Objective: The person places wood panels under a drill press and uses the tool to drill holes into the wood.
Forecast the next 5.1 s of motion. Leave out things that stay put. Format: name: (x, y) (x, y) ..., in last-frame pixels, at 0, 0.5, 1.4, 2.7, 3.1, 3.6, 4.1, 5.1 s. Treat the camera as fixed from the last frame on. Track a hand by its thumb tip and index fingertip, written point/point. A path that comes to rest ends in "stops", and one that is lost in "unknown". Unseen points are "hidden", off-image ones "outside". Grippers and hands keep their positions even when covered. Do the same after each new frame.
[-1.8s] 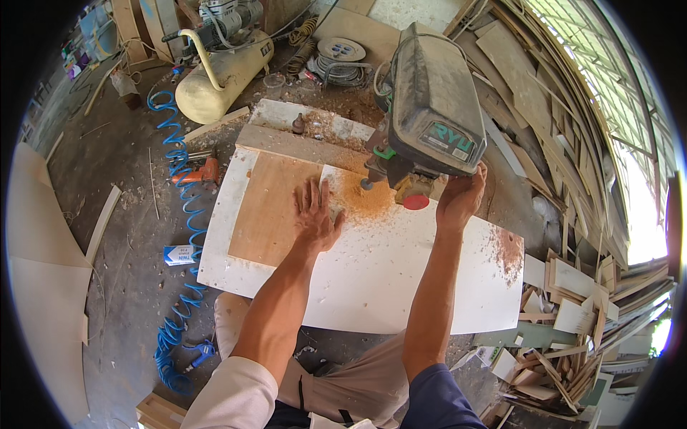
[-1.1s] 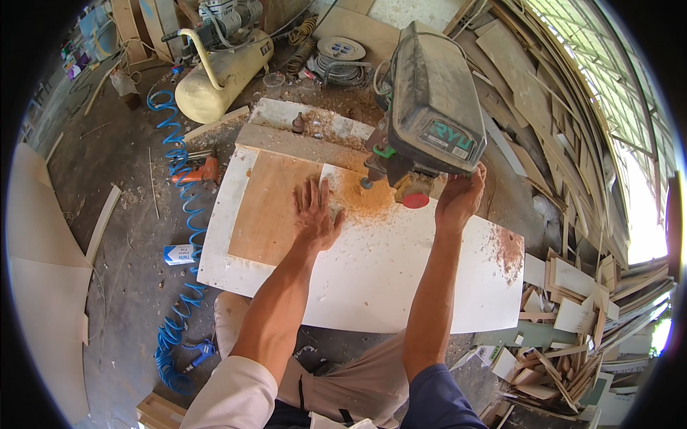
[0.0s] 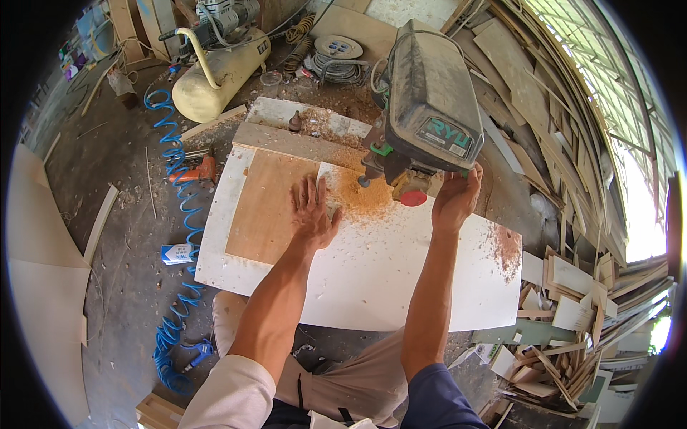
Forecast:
drill press feed handle with green knobs: (464, 174) (463, 173) (461, 175) (459, 178) (459, 180) (457, 182) stops
right hand: (475, 170)/(469, 164) (474, 171)/(468, 167) (473, 175)/(467, 166) (471, 176)/(463, 171) (470, 179)/(462, 173) (467, 182)/(460, 177) stops

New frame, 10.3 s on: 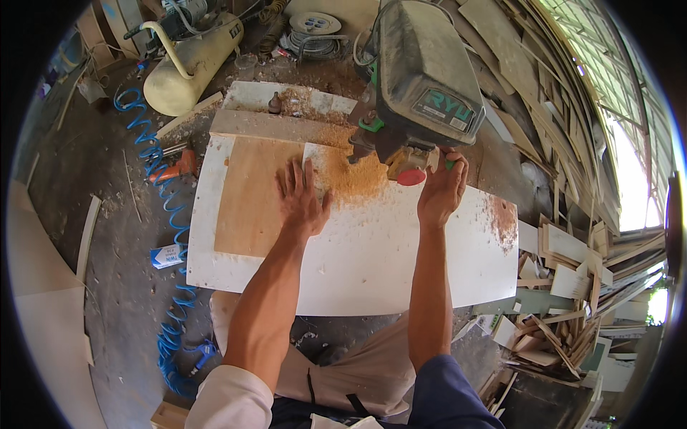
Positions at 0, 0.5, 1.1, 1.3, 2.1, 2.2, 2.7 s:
drill press feed handle with green knobs: (450, 165) (423, 175) hidden hidden hidden hidden hidden
right hand: (463, 165)/(450, 156) (482, 86)/(459, 83) (475, 116)/(462, 118) (458, 144)/(452, 145) (425, 139)/(425, 134) stops

